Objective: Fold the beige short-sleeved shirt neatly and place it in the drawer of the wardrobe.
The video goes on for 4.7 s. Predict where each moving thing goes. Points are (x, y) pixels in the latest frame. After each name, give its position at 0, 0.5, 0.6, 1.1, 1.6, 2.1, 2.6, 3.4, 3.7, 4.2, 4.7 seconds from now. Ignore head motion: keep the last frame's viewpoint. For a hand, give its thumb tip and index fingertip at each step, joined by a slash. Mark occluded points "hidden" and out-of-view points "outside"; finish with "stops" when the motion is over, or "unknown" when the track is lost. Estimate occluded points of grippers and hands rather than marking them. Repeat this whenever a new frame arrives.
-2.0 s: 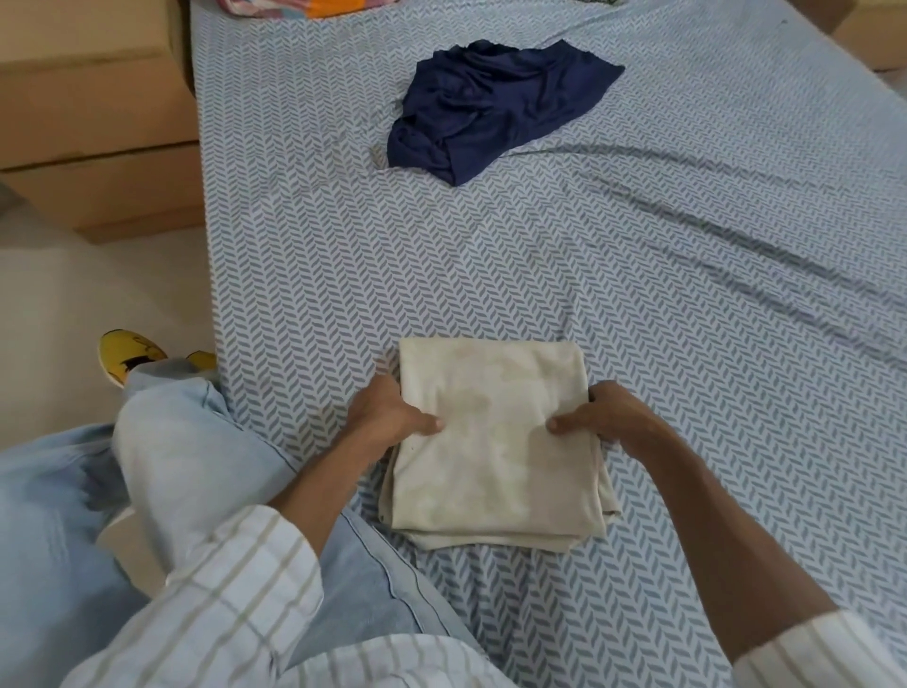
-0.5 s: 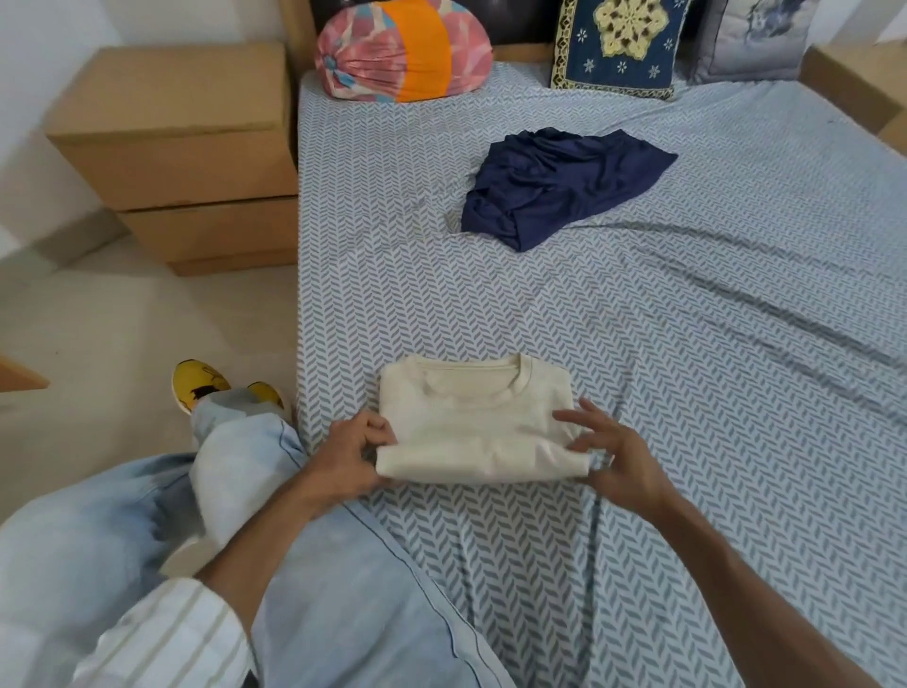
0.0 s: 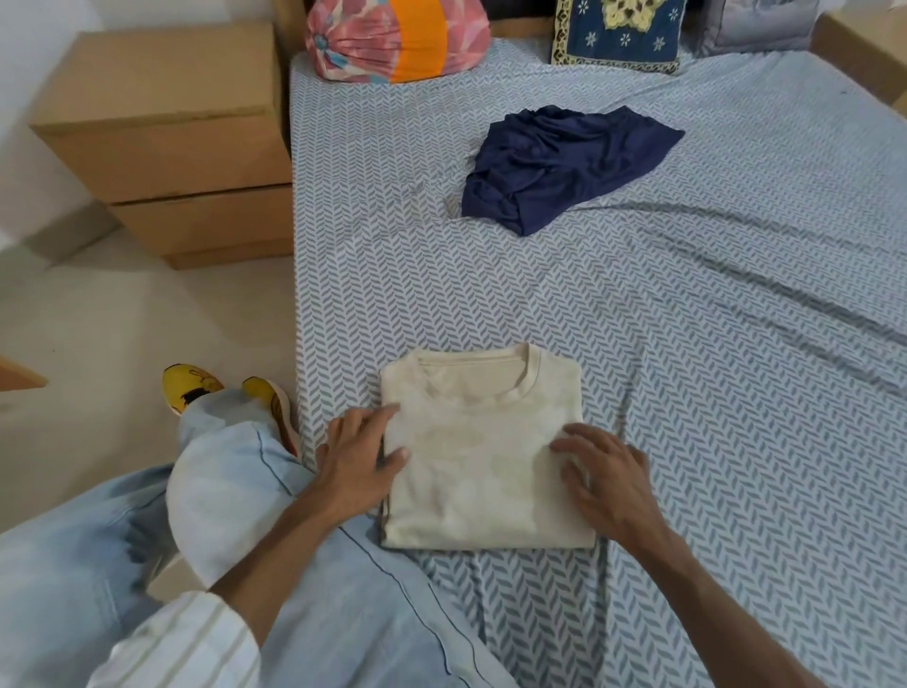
beige short-sleeved shirt: (486, 451) (487, 444) (488, 445) (492, 454) (471, 438) (283, 357) (131, 274) hidden hidden hidden hidden
left hand: (405, 448)/(391, 407) (410, 385)/(388, 398) (430, 406)/(395, 411) (441, 426)/(429, 418) (393, 397)/(384, 357) (184, 359)/(177, 281) (96, 304)/(107, 259) unknown
right hand: (563, 465)/(551, 442) (548, 374)/(575, 366) (547, 388)/(581, 388) (537, 426)/(552, 420) (541, 359)/(528, 339) (412, 258)/(396, 229) (260, 243)/(253, 227) unknown

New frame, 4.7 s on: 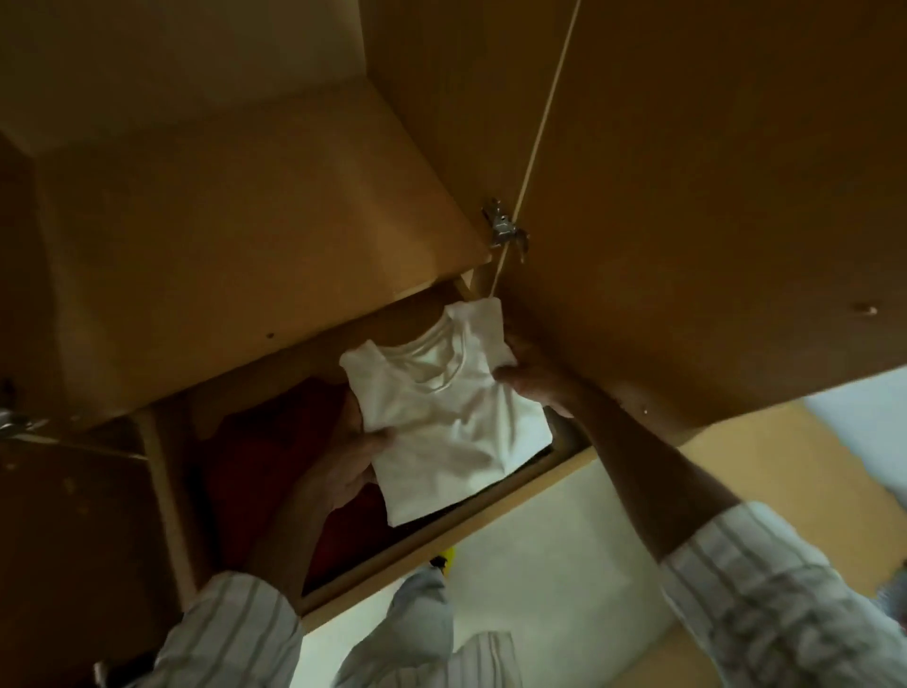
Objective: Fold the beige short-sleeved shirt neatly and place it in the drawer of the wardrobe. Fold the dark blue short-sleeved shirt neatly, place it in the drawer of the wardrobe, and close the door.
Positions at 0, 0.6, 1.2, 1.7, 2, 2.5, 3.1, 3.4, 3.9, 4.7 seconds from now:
beige short-sleeved shirt: (446, 416) (431, 419) (467, 481) hidden hidden hidden hidden hidden hidden hidden
left hand: (402, 430)/(373, 375) (396, 459)/(350, 407) (524, 551)/(528, 528) outside outside outside outside outside outside outside
right hand: (494, 379)/(487, 335) (491, 452)/(493, 430) (638, 617)/(615, 585) outside outside outside outside outside outside outside

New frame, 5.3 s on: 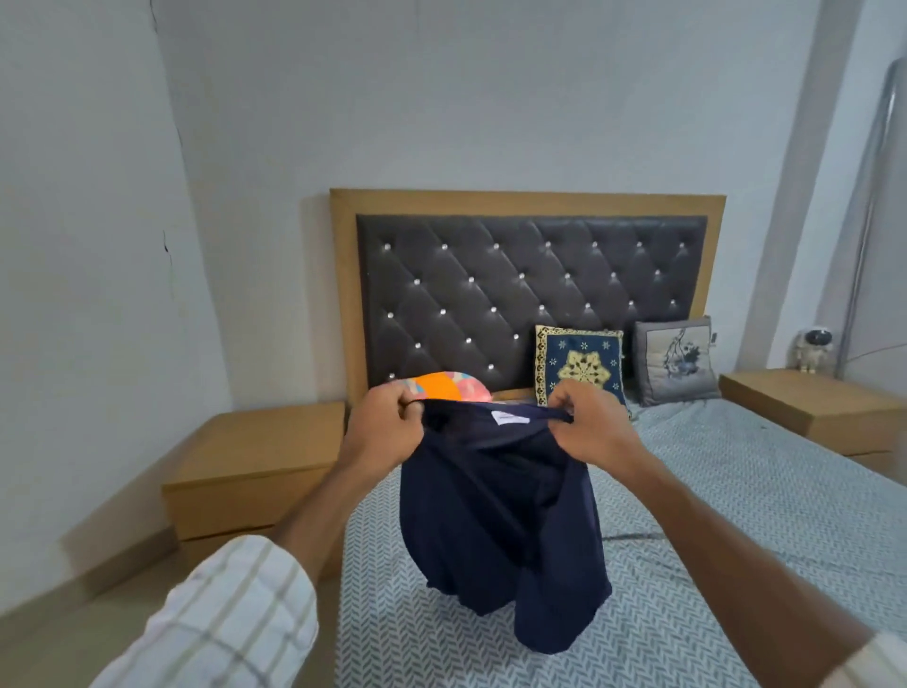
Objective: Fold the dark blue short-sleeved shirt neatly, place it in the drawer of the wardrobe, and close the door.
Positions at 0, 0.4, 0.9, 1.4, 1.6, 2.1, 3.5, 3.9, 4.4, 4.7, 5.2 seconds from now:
dark blue short-sleeved shirt: (503, 518) (503, 497) (496, 500) (519, 519) (520, 536) (508, 575) (541, 652) (545, 673) (539, 671) outside outside
left hand: (413, 404)/(412, 416) (386, 397)/(400, 406) (429, 383)/(399, 398) (405, 427)/(414, 425) (404, 448)/(403, 456) (415, 498)/(428, 498) outside outside outside outside outside
right hand: (557, 422)/(553, 416) (621, 387)/(616, 375) (579, 411)/(613, 397) (633, 385)/(634, 389) (618, 432)/(633, 444) (610, 492)/(593, 492) outside outside outside outside outside

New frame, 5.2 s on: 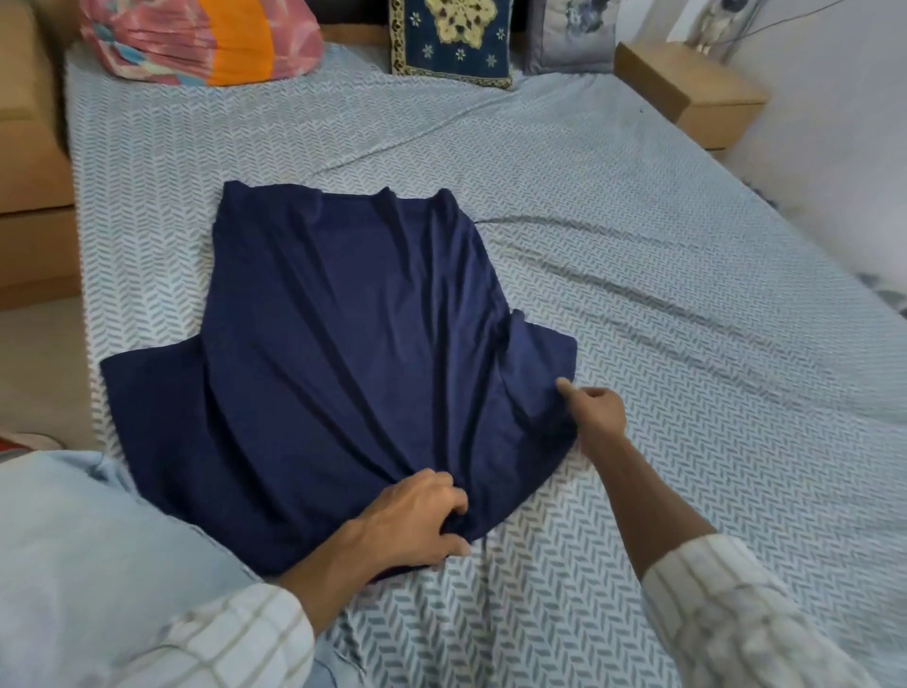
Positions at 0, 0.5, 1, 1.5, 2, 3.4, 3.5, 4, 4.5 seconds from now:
dark blue short-sleeved shirt: (354, 372) (369, 365) (407, 338) (442, 308) (362, 361) (352, 380) (351, 380) (352, 366) (329, 351)
left hand: (471, 546)/(458, 515) (464, 528)/(477, 531) (559, 359)/(554, 350) (580, 338)/(584, 326) (490, 395)/(495, 362) (97, 402)/(68, 407) (97, 405)/(69, 400) (182, 399)/(186, 383) (212, 337)/(198, 333)
right hand: (557, 382)/(571, 408) (610, 371)/(617, 405) (615, 375)/(625, 391) (640, 395)/(646, 391) (632, 377)/(652, 385) (143, 549)/(152, 534) (146, 545)/(153, 536) (205, 485)/(208, 481) (194, 212)/(211, 212)

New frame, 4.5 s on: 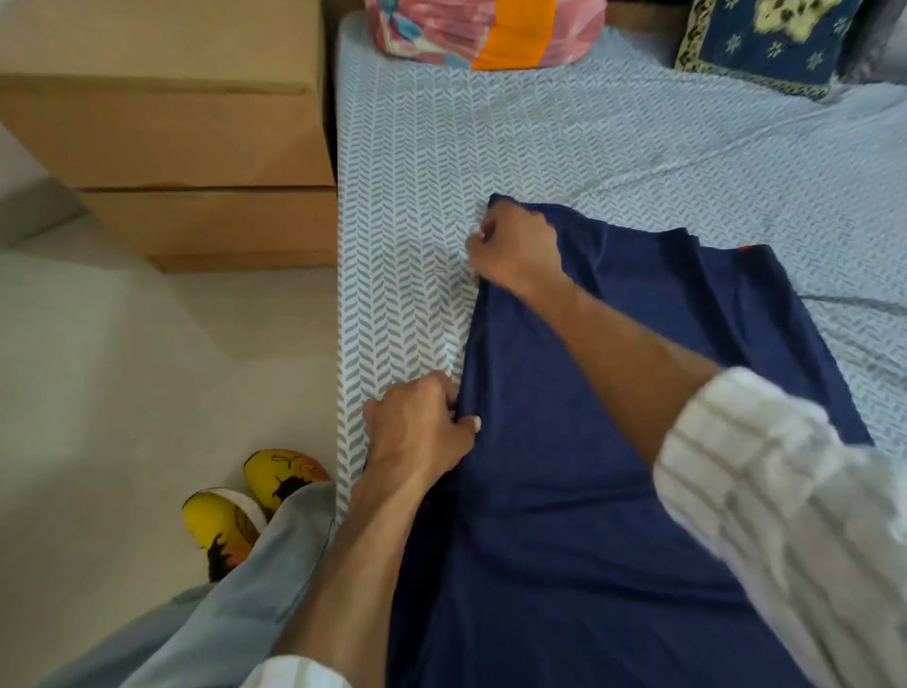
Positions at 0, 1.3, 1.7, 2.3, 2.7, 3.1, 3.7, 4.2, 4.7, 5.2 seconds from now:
dark blue short-sleeved shirt: (624, 475) (602, 454) (649, 453) (691, 397) (698, 379) (720, 383) (636, 380) (623, 472) (642, 489) (726, 550)
left hand: (472, 410)/(454, 400) (461, 376)/(448, 393) (466, 407)/(462, 367) (795, 266)/(772, 246) (800, 264)/(770, 252) (834, 240)/(820, 246) (808, 388)/(790, 332) outside/(808, 641) outside (841, 654)/(831, 667)
right hand: (476, 237)/(488, 237) (482, 184)/(481, 192) (705, 273)/(696, 276) (864, 344)/(845, 353) (849, 346)/(847, 358) (852, 361)/(863, 364) (857, 367)/(834, 351) outside outside outside

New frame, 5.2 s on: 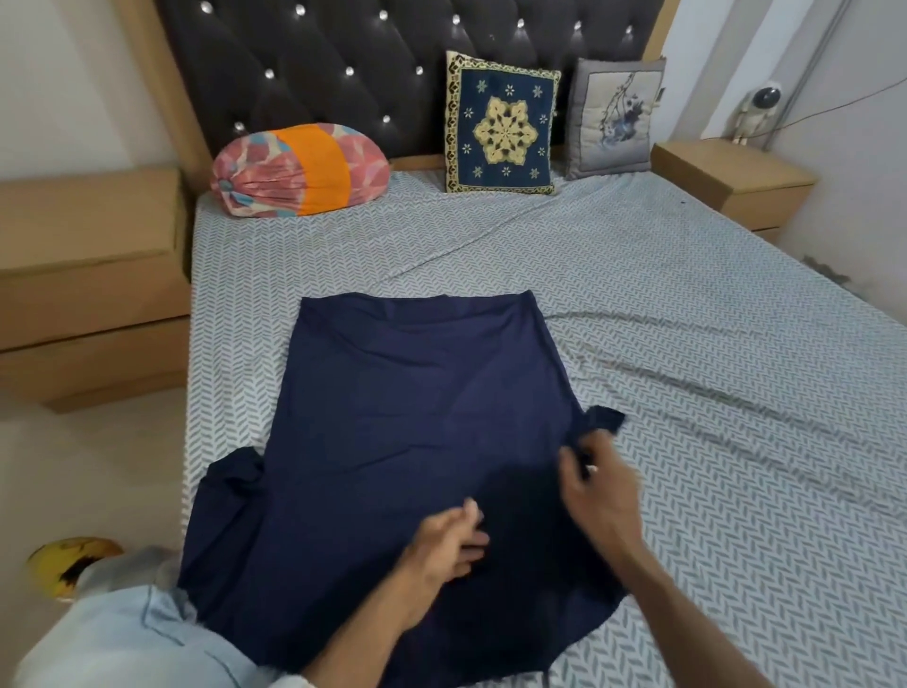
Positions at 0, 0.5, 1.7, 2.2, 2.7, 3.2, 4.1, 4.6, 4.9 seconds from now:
dark blue short-sleeved shirt: (418, 468) (390, 478) (387, 439) (389, 438) (390, 437) (391, 434) (391, 434) (380, 443) (385, 468)
left hand: (478, 506)/(490, 521) (418, 514)/(421, 508) (444, 462)/(436, 456) (433, 471)/(424, 464) (435, 474)/(424, 468) (434, 473)/(423, 470) (434, 476)/(424, 472) (417, 484)/(405, 466) (398, 508)/(383, 513)
right hand: (565, 451)/(576, 456) (527, 586)/(510, 521) (467, 333)/(485, 310) (448, 315)/(459, 306) (426, 303)/(428, 302) (416, 310)/(416, 308) (425, 295)/(428, 302) (461, 457)/(475, 426) (523, 628)/(517, 559)

